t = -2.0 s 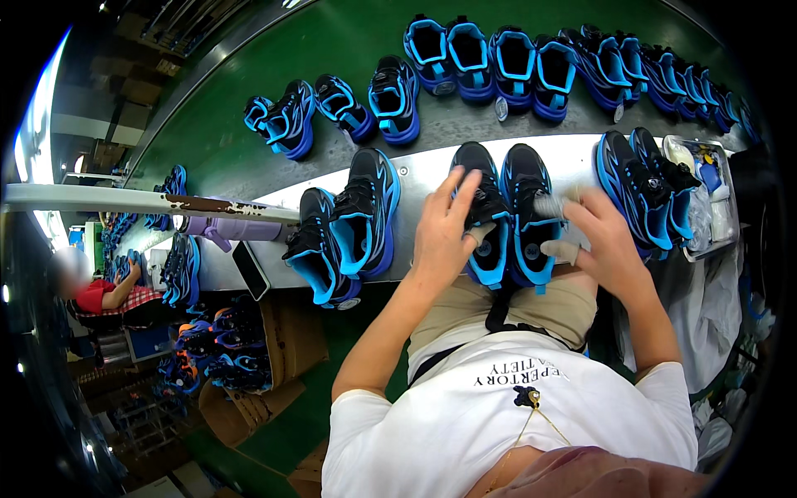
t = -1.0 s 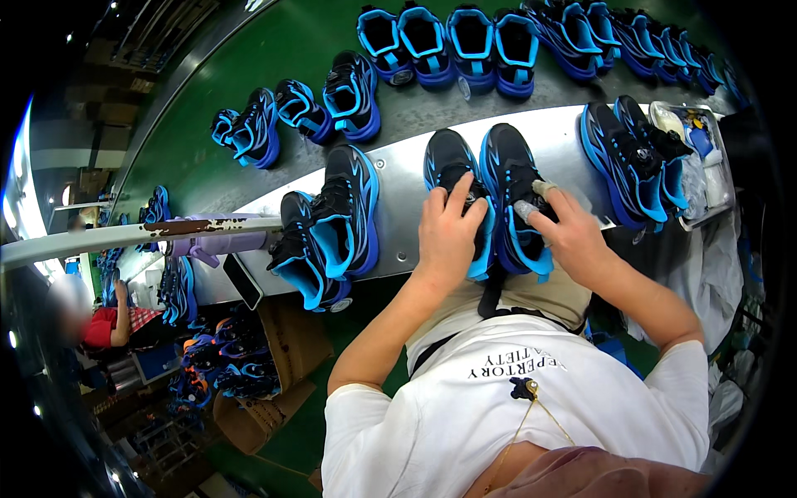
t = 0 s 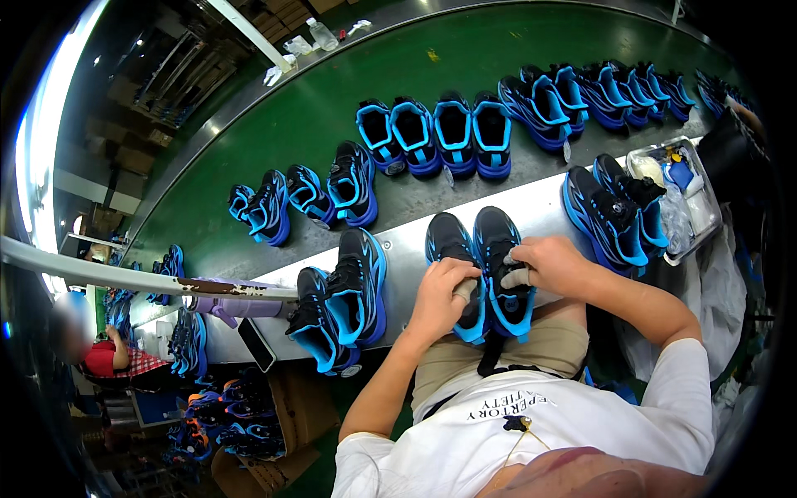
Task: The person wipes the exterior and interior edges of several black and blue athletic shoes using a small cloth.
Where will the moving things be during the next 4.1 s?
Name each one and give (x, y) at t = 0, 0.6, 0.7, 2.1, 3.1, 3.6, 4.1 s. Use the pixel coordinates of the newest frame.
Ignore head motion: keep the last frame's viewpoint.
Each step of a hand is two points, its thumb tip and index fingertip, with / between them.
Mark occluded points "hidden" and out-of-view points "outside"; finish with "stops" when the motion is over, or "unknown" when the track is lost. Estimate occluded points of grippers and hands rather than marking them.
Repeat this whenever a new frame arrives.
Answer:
left hand: (471, 286)/(473, 267) (475, 278)/(463, 262) (474, 278)/(464, 263) (520, 302)/(530, 296) (520, 304)/(531, 298) (478, 287)/(477, 270) (478, 292)/(473, 260)
right hand: (514, 283)/(508, 262) (515, 286)/(514, 266) (518, 288)/(517, 267) (516, 287)/(516, 263) (513, 290)/(510, 269) (463, 231)/(460, 207) (428, 235)/(425, 226)

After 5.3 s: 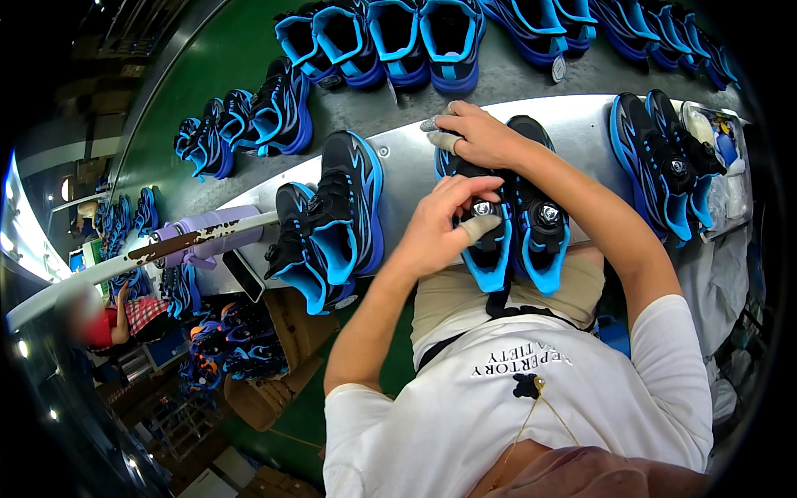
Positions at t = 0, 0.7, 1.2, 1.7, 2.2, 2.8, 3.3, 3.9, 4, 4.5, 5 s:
black and blue athletic shoe: (478, 212) (475, 200) (477, 181) (418, 48) stops
black and blue athletic shoe: (539, 207) (539, 207) (543, 197) (487, 40) stops
black and blue athletic shoe: (306, 47) (306, 47) (306, 47) (306, 47) (300, 76) (465, 142) (482, 191) (487, 186) stops
black and blue athletic shoe: (349, 44) (349, 44) (349, 44) (349, 44) (344, 42) (528, 149) (539, 202) (550, 207) stops
black and blue athletic shoe: (398, 42) (398, 42) (411, 22) outside stops
black and blue athletic shoe: (451, 45) (451, 45) (465, 17) (578, 17) (599, 21) stops
left hand: (496, 227)/(495, 184) (498, 271)/(494, 233) (523, 279)/(529, 249) (408, 72)/(392, 42) (369, 84)/(343, 67) (512, 223)/(517, 203) (488, 199)/(483, 166) (469, 210)/(494, 187) (474, 210)/(496, 190) (497, 184)/(491, 162) (506, 193)/(509, 177)
right hand: (436, 141)/(434, 127) (439, 110)/(433, 82) (436, 70)/(450, 49) (576, 17)/outside (583, 82)/(597, 80) (567, 189)/(561, 170) (552, 195)/(536, 159) (581, 227)/(561, 207) (577, 228)/(558, 212) (553, 231)/(538, 206) (548, 225)/(553, 201)

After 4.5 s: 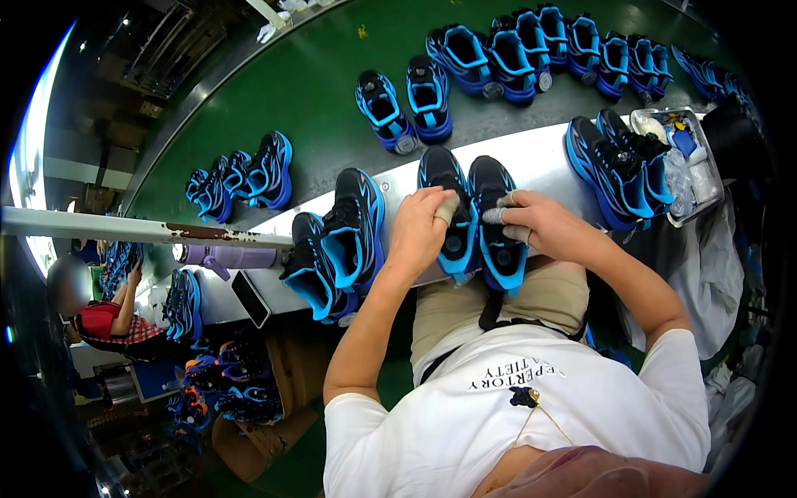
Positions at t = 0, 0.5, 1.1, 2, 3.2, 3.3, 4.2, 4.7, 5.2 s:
black and blue athletic shoe: (448, 212) (450, 212) (450, 213) (451, 209) (451, 209) (451, 209) (458, 221) stops
left hand: (455, 208)/(450, 192) (464, 215)/(465, 202) (459, 216)/(459, 202) (506, 258)/(510, 257) (512, 247)/(525, 244) (513, 248)/(526, 244) (469, 225)/(468, 193) (474, 219)/(467, 188) (479, 218)/(470, 185)
right hand: (506, 240)/(491, 220) (504, 238)/(507, 218) (507, 240)/(506, 219) (509, 236)/(501, 213) (508, 237)/(508, 215) (509, 234)/(510, 212) (426, 171)/(426, 162) stops

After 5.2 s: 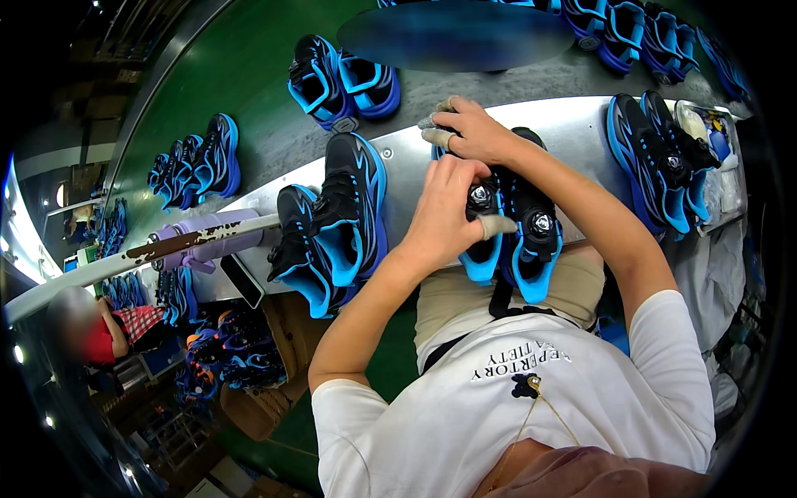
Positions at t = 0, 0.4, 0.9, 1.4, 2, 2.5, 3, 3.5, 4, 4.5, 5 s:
black and blue athletic shoe: (474, 209) (468, 205) (466, 192) (467, 183) (453, 154) (354, 59) stops
black and blue athletic shoe: (530, 217) (530, 217) (530, 217) (533, 212) (527, 167) (410, 58) stops
black and blue athletic shoe: (415, 25) (415, 25) (415, 25) (391, 18) (383, 15) (513, 159) (486, 197) (495, 204) (493, 200) (492, 201) (497, 197)
black and blue athletic shoe: (474, 32) (474, 32) (474, 32) (454, 22) outside (587, 164) (552, 204) (557, 205) (569, 213) (569, 202) (576, 203)
left hand: (495, 209)/(487, 167) (475, 216)/(475, 188) (503, 271)/(505, 251) (516, 292)/(531, 265) (522, 226)/(518, 201) (478, 209)/(452, 166) (487, 201)/(492, 172) (497, 239)/(518, 217) (518, 212)/(522, 183) (522, 224)/(528, 211) (522, 217)/(525, 200)
right hand: (430, 138)/(430, 125) (447, 137)/(441, 116) (476, 214)/(476, 188) (425, 48)/(432, 12) outside/(409, 1) (553, 219)/(553, 201) (564, 207)/(556, 172) (577, 234)/(566, 211) (565, 227)/(554, 196) (566, 228)/(566, 207) (572, 215)/(578, 191)

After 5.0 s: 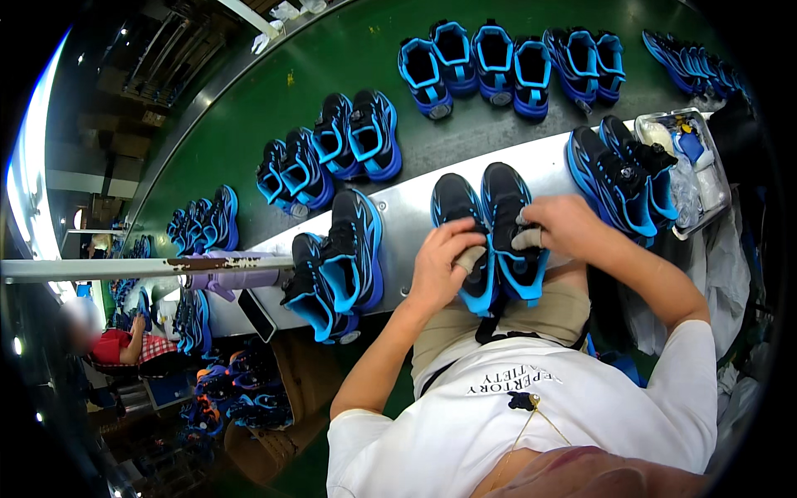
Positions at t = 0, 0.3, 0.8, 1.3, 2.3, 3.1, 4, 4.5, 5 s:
black and blue athletic shoe: (463, 240) (465, 242) (467, 238) (467, 238) (467, 238) (467, 238) (479, 241) (486, 251) (486, 251)
black and blue athletic shoe: (513, 230) (515, 230) (517, 229) (525, 222) (528, 218) (527, 216) (531, 223) stops
left hand: (476, 251)/(477, 237) (476, 249)/(479, 234) (523, 298)/(526, 275) (534, 262)/(542, 264) (540, 259)/(549, 255) (543, 261)/(553, 257) (494, 249)/(493, 217) (500, 255)/(497, 221) (495, 248)/(497, 213)
right hand: (521, 244)/(527, 224) (525, 251)/(518, 224) (526, 245)/(518, 235) (539, 246)/(532, 222) (533, 248)/(521, 226) (533, 247)/(516, 230) (471, 184)/(471, 168) (443, 204)/(442, 188) (446, 200)/(445, 186)

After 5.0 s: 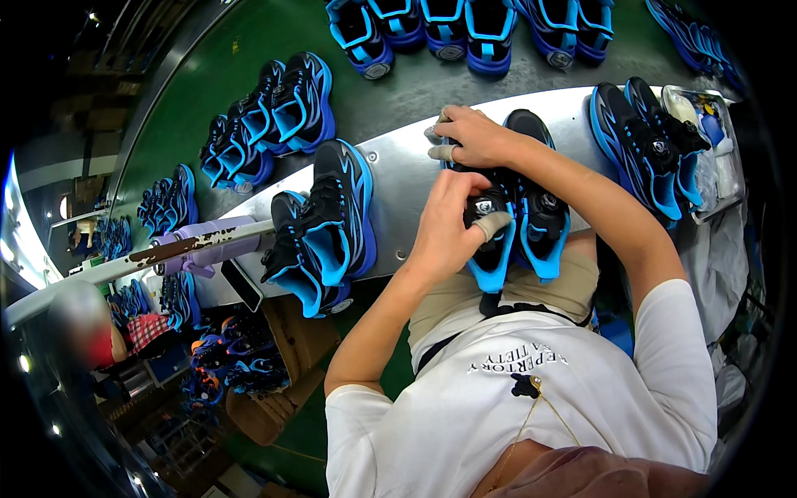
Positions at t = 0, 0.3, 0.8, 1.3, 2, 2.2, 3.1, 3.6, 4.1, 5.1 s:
left hand: (491, 222)/(496, 180) (494, 219)/(493, 180) (497, 226)/(485, 201) (492, 230)/(491, 206) (479, 243)/(497, 235) (482, 245)/(498, 236) (482, 245)/(496, 236) (481, 246)/(494, 232) (494, 268)/(502, 253) (541, 223)/(554, 217)
right hand: (433, 155)/(432, 138) (434, 155)/(434, 139) (435, 156)/(435, 142) (435, 159)/(434, 146) (489, 237)/(477, 208) (494, 235)/(479, 210) (503, 232)/(486, 201) (491, 231)/(491, 210) (556, 190)/(539, 159) (544, 215)/(548, 193)

